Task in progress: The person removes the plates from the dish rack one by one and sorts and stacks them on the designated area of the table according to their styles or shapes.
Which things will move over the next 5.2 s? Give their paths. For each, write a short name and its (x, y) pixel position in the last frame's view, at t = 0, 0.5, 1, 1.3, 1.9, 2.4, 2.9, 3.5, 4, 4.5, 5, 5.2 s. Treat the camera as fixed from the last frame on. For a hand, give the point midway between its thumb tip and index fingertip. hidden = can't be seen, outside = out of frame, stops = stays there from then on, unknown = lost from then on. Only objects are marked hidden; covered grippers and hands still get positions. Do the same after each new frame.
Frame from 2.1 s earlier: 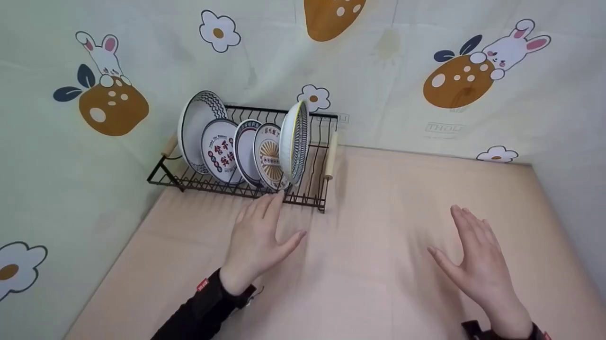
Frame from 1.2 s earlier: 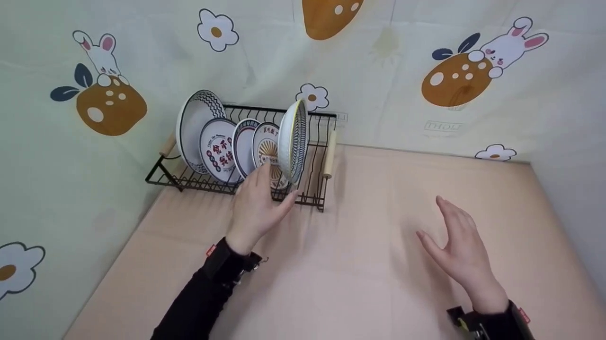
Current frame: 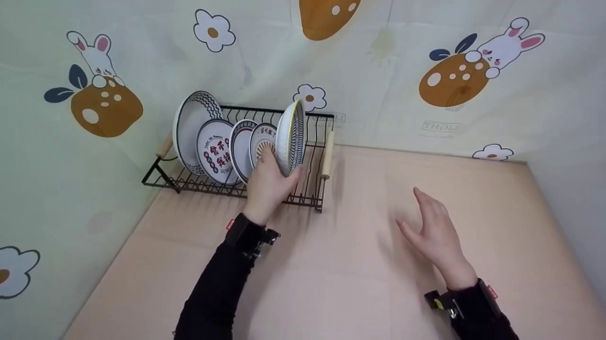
yellow-rimmed plate with blue radial stripes: (293, 142) (292, 142) (291, 141) (290, 141) (284, 137) (284, 128) (291, 120) (319, 135) (337, 148) (352, 160) (359, 167) (363, 169)
left hand: (282, 159) (284, 163) (281, 163) (276, 161) (266, 158) (265, 154) (269, 149) (295, 156) (308, 168) (319, 178) (326, 182) (330, 183)
right hand: (404, 208) (399, 206) (392, 202) (388, 202) (384, 197) (382, 191) (382, 183) (382, 180) (381, 177) (386, 179) (394, 184) (400, 184)

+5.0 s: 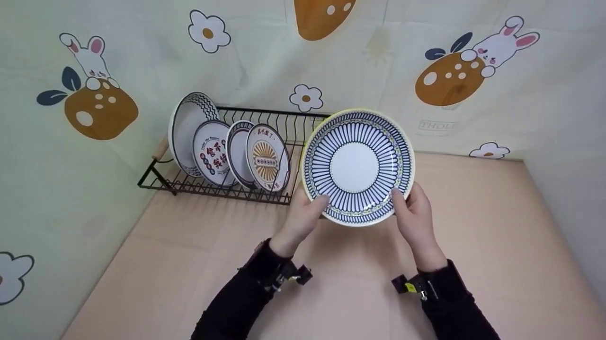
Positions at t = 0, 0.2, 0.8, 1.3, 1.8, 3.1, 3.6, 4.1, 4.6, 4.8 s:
yellow-rimmed plate with blue radial stripes: (356, 167) (360, 169) (371, 177) (387, 180) (410, 178) (450, 182) (462, 188) (466, 194) stops
left hand: (323, 183) (327, 183) (341, 187) (328, 190) (307, 181) (268, 164) (259, 161) (251, 161) stops
right hand: (391, 183) (397, 184) (407, 193) (422, 196) (443, 198) (482, 206) (495, 214) (497, 221) (493, 225) (490, 227)

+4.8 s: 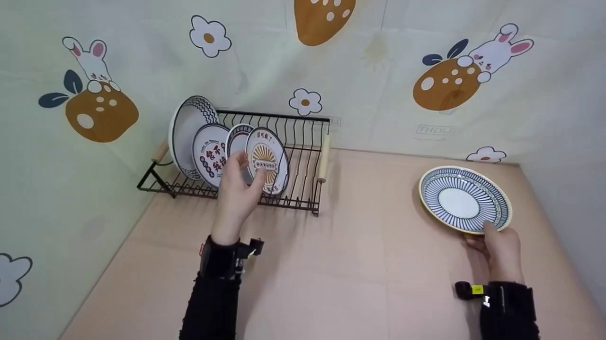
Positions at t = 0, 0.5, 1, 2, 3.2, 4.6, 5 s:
left hand: (249, 162) (251, 163) (248, 165) (224, 157) (182, 151) (169, 144) (171, 148)

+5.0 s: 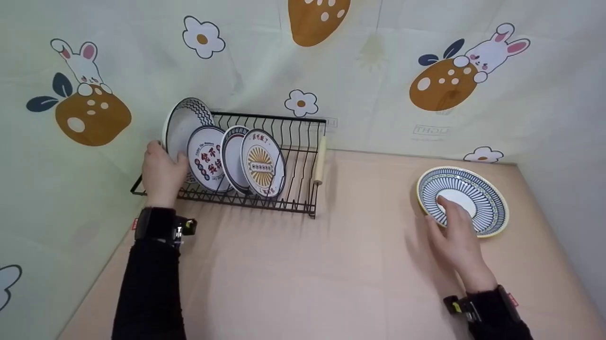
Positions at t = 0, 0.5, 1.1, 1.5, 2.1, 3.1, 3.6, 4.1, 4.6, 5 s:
white plate with black wavy border: (187, 140) (187, 139) (187, 139) (187, 140) (189, 140) (183, 136) (174, 123) (164, 108) (172, 99) (196, 101)
left hand: (165, 151) (165, 156) (167, 156) (168, 156) (168, 157) (160, 157) (150, 149) (141, 137) (149, 136) (175, 140)
right hand: (430, 211) (419, 209) (412, 208) (403, 206) (392, 205) (381, 206) (378, 206) (375, 205) stops

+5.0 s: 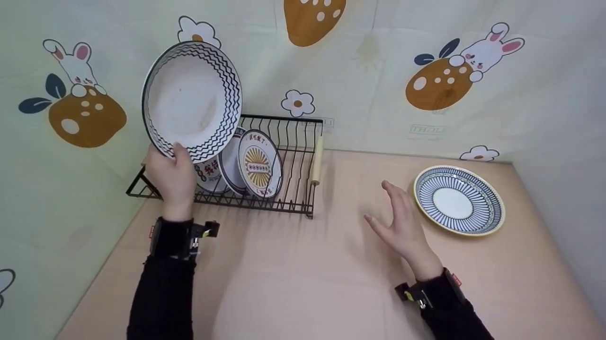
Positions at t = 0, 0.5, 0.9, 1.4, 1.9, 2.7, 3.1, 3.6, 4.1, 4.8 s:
white plate with black wavy border: (191, 102) (222, 112) (246, 122) (279, 136) (305, 149) (334, 169) (344, 176) (352, 183) (358, 186) (368, 191)
left hand: (170, 141) (204, 148) (225, 156) (253, 167) (275, 176) (298, 189) (307, 195) (314, 200) (322, 208) (337, 208)
right hand: (372, 202) (374, 200) (374, 198) (377, 196) (381, 195) (383, 192) (383, 192) (389, 195) (396, 196) (410, 199)

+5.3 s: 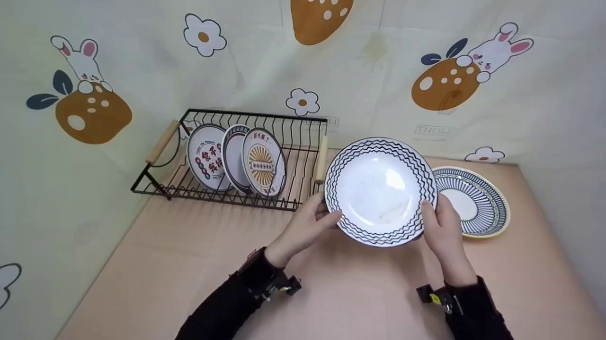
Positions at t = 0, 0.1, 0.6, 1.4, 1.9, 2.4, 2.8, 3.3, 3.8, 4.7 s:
white plate with black wavy border: (381, 192) (383, 191) (404, 188) (433, 194) (448, 195) (458, 198) (465, 201) (469, 202) stops
left hand: (336, 204) (333, 203) (315, 193) (291, 183) (277, 179) (263, 175) (252, 174) (245, 174) (242, 174) (240, 171)
right hand: (422, 198) (425, 199) (440, 203) (469, 212) (484, 216) (493, 220) (499, 225) (502, 228) (504, 230) (506, 232)

